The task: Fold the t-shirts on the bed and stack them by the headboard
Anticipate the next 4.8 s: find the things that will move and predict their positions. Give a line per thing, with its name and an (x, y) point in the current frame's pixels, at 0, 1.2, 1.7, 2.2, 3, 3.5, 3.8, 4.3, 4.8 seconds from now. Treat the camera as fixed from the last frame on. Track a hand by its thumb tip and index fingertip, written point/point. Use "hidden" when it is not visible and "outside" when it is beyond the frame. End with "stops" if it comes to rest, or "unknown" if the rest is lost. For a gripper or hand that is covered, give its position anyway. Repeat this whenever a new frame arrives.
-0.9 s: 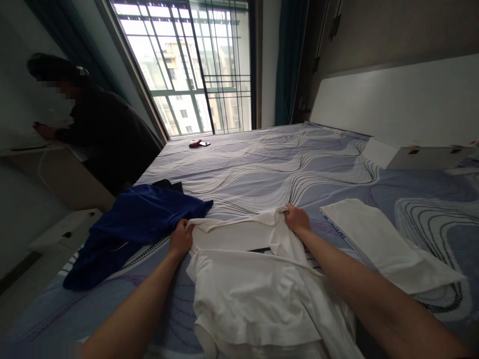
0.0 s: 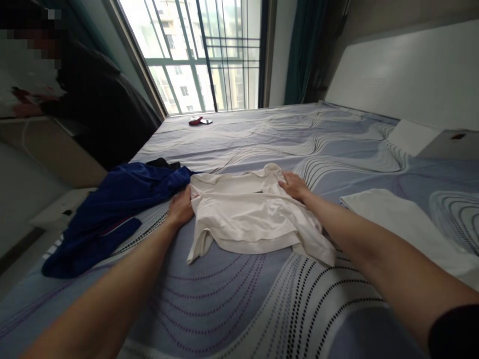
white t-shirt with dark picture print: (251, 212) (251, 251) (255, 278) (259, 307) (249, 271) (252, 267) (249, 262) (245, 256) (244, 240)
left hand: (197, 195)/(190, 187) outside unknown
right hand: (279, 181)/(282, 172) (402, 304)/(369, 284) unknown

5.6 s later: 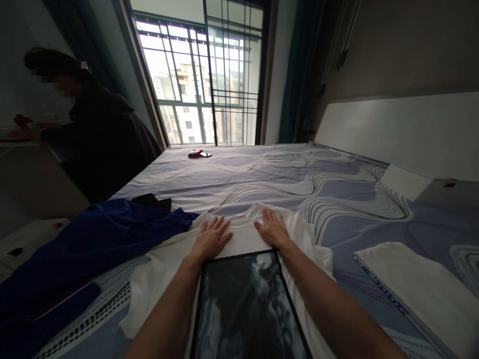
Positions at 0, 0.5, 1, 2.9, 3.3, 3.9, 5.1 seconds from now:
white t-shirt with dark picture print: (245, 314) (245, 314) (245, 346) outside outside outside (229, 292)
left hand: (231, 233)/(230, 220) (200, 223)/(193, 214) (127, 259)/(128, 258) unknown
right hand: (256, 221)/(263, 210) (303, 239)/(308, 226) (302, 237)/(308, 225) unknown

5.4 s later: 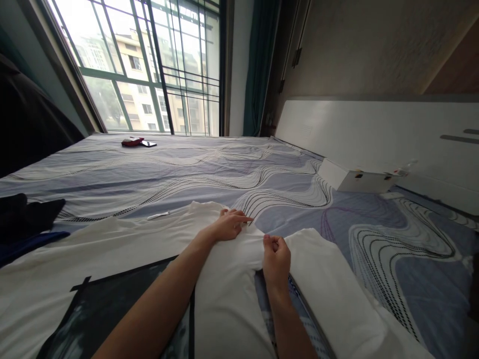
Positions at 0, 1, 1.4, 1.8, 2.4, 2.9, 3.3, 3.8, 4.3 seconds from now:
white t-shirt with dark picture print: (138, 304) (133, 311) (128, 318) (139, 356) (165, 358) (182, 324) (181, 338) (180, 334) (175, 348)
left hand: (243, 228)/(255, 220) (219, 204)/(212, 211) (214, 228)/(208, 225) (199, 230)/(202, 227) outside outside outside outside outside
right hand: (266, 234)/(265, 242) (200, 306)/(196, 285) (225, 265)/(214, 260) (224, 263)/(222, 245) (226, 266)/(221, 251) outside outside outside outside

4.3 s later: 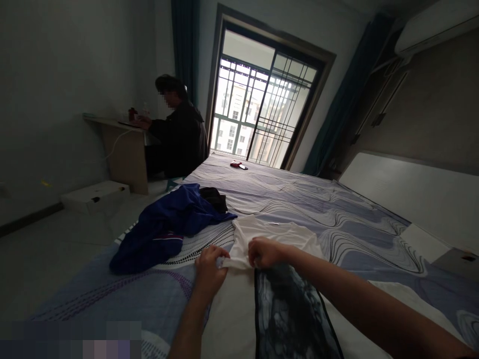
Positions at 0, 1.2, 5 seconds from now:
white t-shirt with dark picture print: (288, 314) (284, 322) outside
left hand: (223, 263)/(227, 253) (232, 263)/(233, 259) unknown
right hand: (254, 259)/(249, 261) (229, 234)/(231, 233) unknown

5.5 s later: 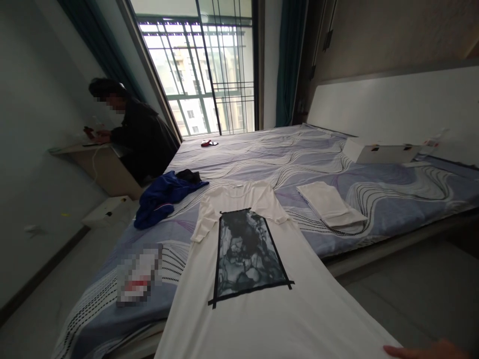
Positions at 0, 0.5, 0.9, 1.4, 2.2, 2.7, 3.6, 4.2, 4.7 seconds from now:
white t-shirt with dark picture print: (244, 253) (239, 248) (244, 236) (241, 227) (238, 218) (241, 218) (241, 218) (241, 230) (250, 258)

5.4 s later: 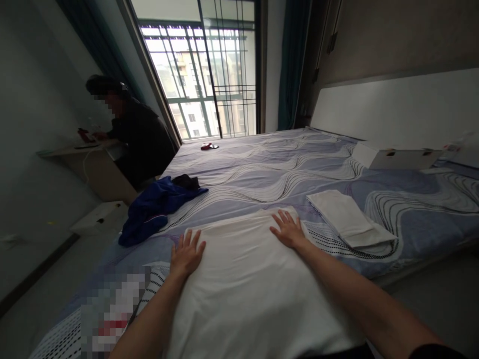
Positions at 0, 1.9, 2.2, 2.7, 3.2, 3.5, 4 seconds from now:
white t-shirt with dark picture print: (251, 284) (251, 280) (247, 256) (241, 246) stops
left hand: (203, 241)/(199, 230) outside/(175, 338) (189, 252)/(188, 257) (192, 233)/(191, 232) (196, 222)/(190, 217) (235, 237)/(234, 224) (204, 238)/(201, 228)
right hand: (271, 227)/(273, 214) (360, 297)/(343, 287) (304, 219)/(306, 228) (291, 206)/(290, 211) (284, 203)/(287, 201) (237, 236)/(238, 222) (279, 220)/(284, 209)

